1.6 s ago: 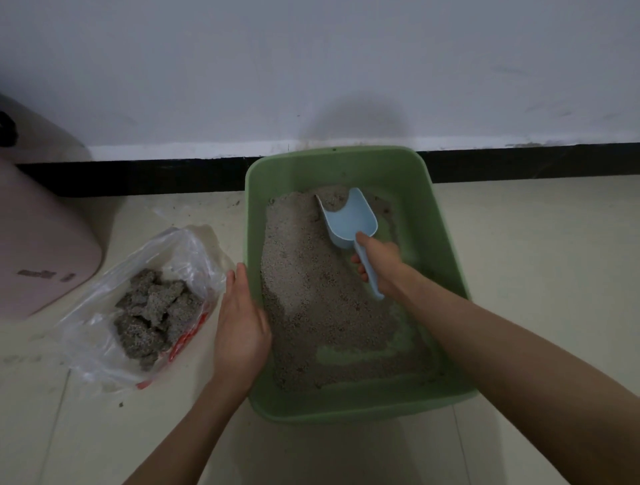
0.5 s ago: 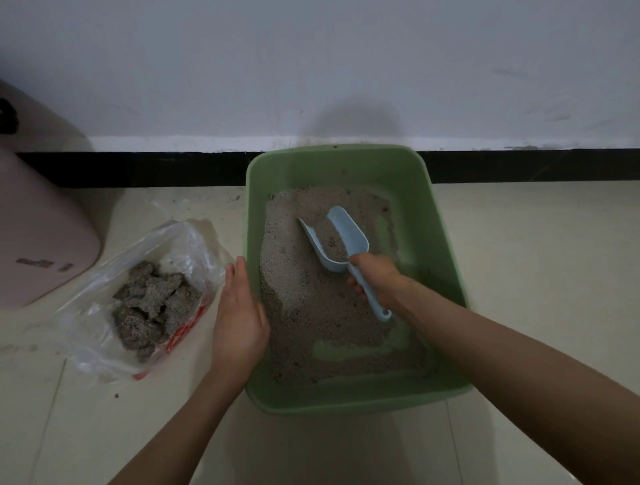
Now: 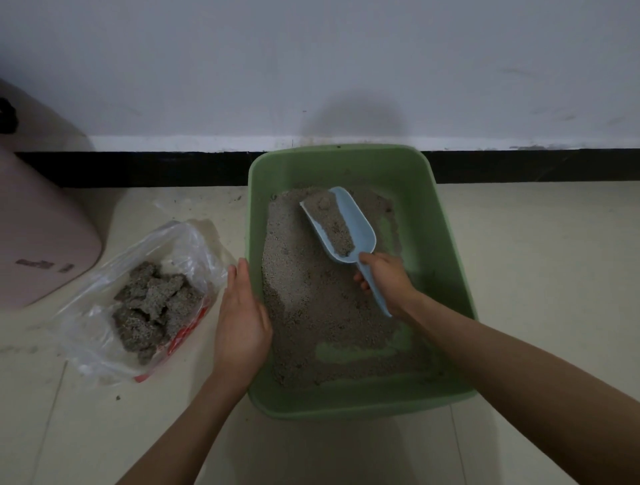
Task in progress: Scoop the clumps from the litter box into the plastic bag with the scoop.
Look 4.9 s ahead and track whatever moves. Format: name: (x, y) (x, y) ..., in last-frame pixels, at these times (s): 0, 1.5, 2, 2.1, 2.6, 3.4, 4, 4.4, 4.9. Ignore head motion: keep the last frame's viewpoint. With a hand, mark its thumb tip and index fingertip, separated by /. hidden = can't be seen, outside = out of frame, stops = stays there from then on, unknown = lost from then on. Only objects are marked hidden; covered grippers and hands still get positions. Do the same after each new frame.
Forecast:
light blue plastic scoop: (346, 234) (308, 237) (301, 230) (300, 229) (297, 227) (304, 229) (335, 222) (353, 230) (322, 229)
left hand: (255, 299)/(240, 257) (254, 301)/(239, 257) (254, 300)/(238, 258) (252, 299)/(238, 257) (252, 300)/(238, 256) (255, 300)/(238, 257) (253, 299)/(238, 256) (252, 310)/(233, 265) (248, 313)/(234, 265)
right hand: (362, 254)/(355, 263) (323, 226)/(340, 239) (319, 218)/(338, 224) (319, 216)/(336, 221) (316, 212)/(328, 219) (320, 215)/(337, 224) (368, 235)/(363, 248) (380, 241)/(378, 253) (347, 239)/(349, 248)

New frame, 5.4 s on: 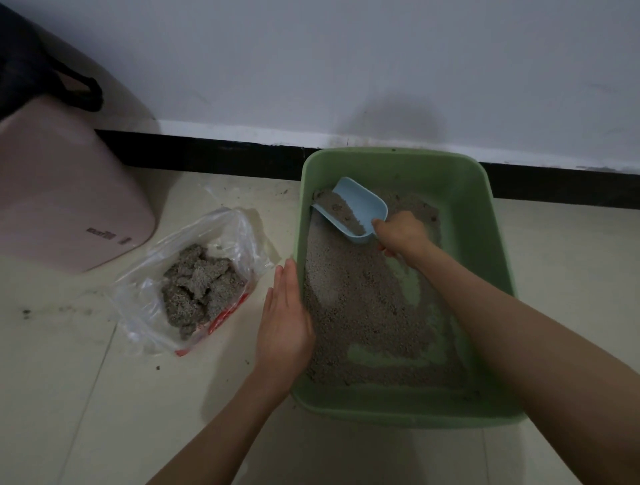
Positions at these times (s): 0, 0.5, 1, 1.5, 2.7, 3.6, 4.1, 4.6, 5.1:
light blue plastic scoop: (357, 215) (346, 221) (356, 219) (371, 212) (248, 233) (453, 301) (425, 293) (441, 315) (415, 277)
left hand: (295, 307)/(284, 256) (295, 308)/(285, 258) (294, 306)/(283, 257) (294, 304)/(283, 256) (294, 332)/(277, 280) (296, 316)/(286, 267) stops
right hand: (373, 219)/(380, 232) (350, 230)/(347, 240) (359, 244)/(348, 247) (383, 236)/(373, 246) (277, 229)/(298, 242) (478, 301)/(491, 327) (446, 293)/(449, 320) (471, 315)/(483, 336) (438, 283)/(439, 303)

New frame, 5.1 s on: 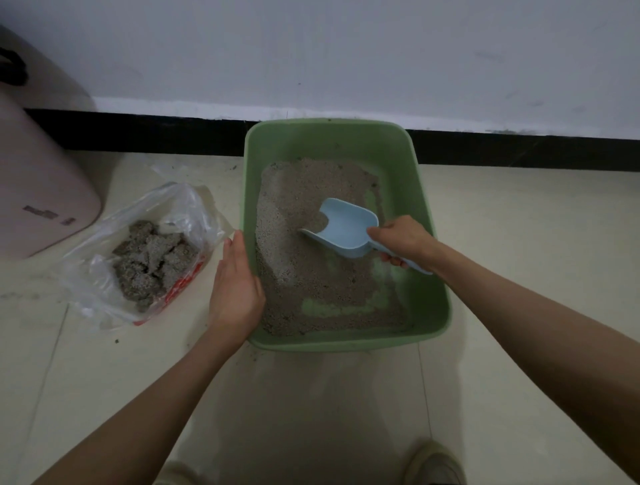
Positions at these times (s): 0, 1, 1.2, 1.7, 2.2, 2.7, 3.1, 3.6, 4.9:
light blue plastic scoop: (352, 230) (391, 273) (372, 273) (346, 281) (327, 285) (340, 263) (315, 191) (168, 227) (354, 295)
right hand: (370, 232)/(375, 251) (408, 259)/(432, 273) (395, 264)/(409, 280) (374, 273)/(382, 289) (348, 281)/(349, 295) (365, 268)/(368, 284) (343, 194)/(342, 209) (173, 207)/(203, 208) (364, 277)/(392, 290)

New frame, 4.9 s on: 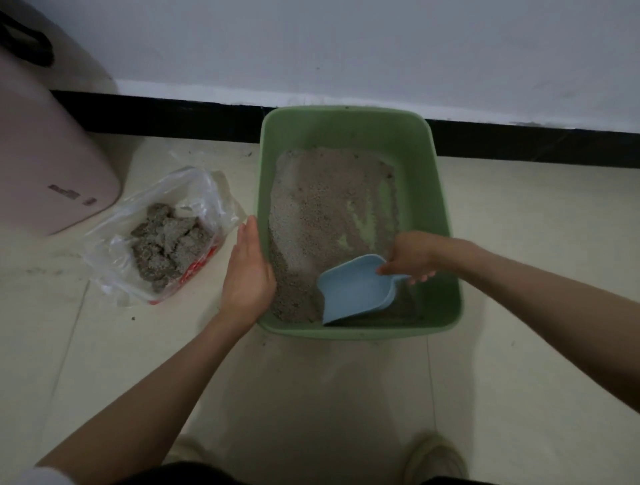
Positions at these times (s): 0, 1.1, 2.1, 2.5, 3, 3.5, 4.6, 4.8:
light blue plastic scoop: (365, 285) (310, 200) (361, 137) (309, 166) (370, 195) (383, 170) (375, 168) (368, 178)
right hand: (376, 267)/(404, 282) (320, 203)/(317, 217) (394, 155)/(388, 144) (330, 178)/(325, 170) (393, 200)/(400, 199) (391, 179)/(389, 189) (378, 192)/(375, 197) (376, 202)/(371, 207)

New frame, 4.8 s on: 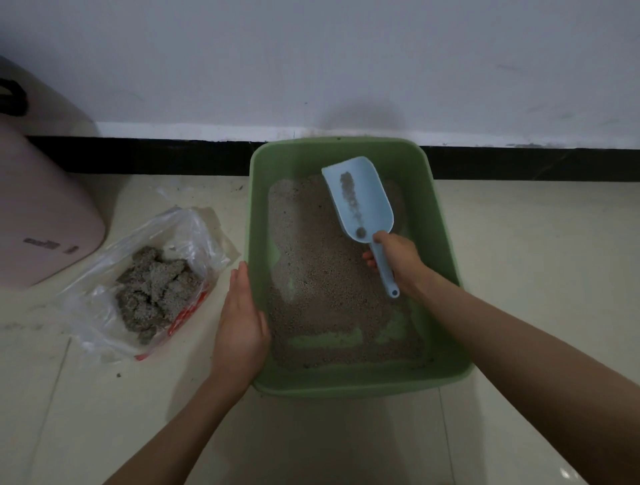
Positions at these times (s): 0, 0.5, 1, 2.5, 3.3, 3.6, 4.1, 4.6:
light blue plastic scoop: (364, 212) (271, 231) (155, 247) (320, 260) (362, 233) (390, 281) (376, 203) (397, 280)
right hand: (374, 237)/(368, 242) (301, 234)/(309, 255) (169, 221)/(179, 226) (352, 260)/(361, 268) (392, 264)/(383, 251) (424, 297)/(415, 284) (401, 229)/(401, 208) (416, 313)/(415, 308)

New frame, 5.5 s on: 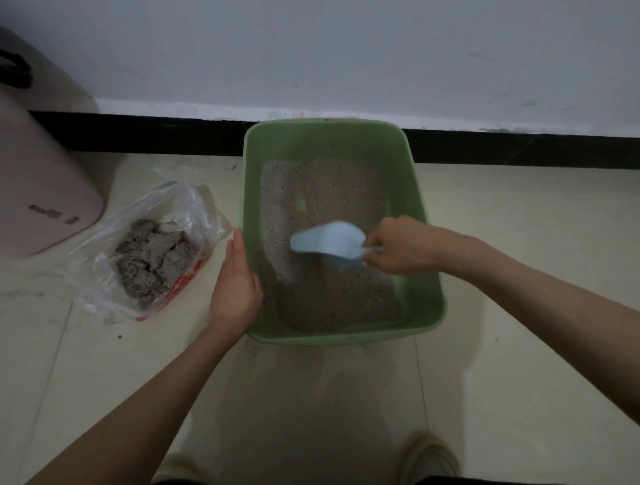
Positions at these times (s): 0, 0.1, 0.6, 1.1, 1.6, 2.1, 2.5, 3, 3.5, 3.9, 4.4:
light blue plastic scoop: (339, 243) (335, 219) (341, 264) (353, 267) (379, 225) (334, 271) (349, 218) (326, 217) (327, 195) (281, 177) (161, 349)
left hand: (248, 271)/(242, 225) (247, 270)/(241, 226) (249, 271)/(240, 225) (249, 269)/(243, 226) (248, 270)/(240, 226) (249, 270)/(239, 225) (249, 270)/(238, 225) (249, 268)/(238, 225) (243, 273)/(232, 227) (243, 261)/(236, 231) (54, 362)/(40, 339)
right hand: (366, 254)/(370, 265) (360, 233)/(367, 245) (363, 257)/(359, 266) (376, 259)/(393, 265) (400, 226)/(408, 228) (365, 262)/(385, 270) (371, 221)/(372, 230) (349, 223)/(354, 233) (351, 200)/(360, 227) (307, 220)/(298, 220) (218, 363)/(206, 364)

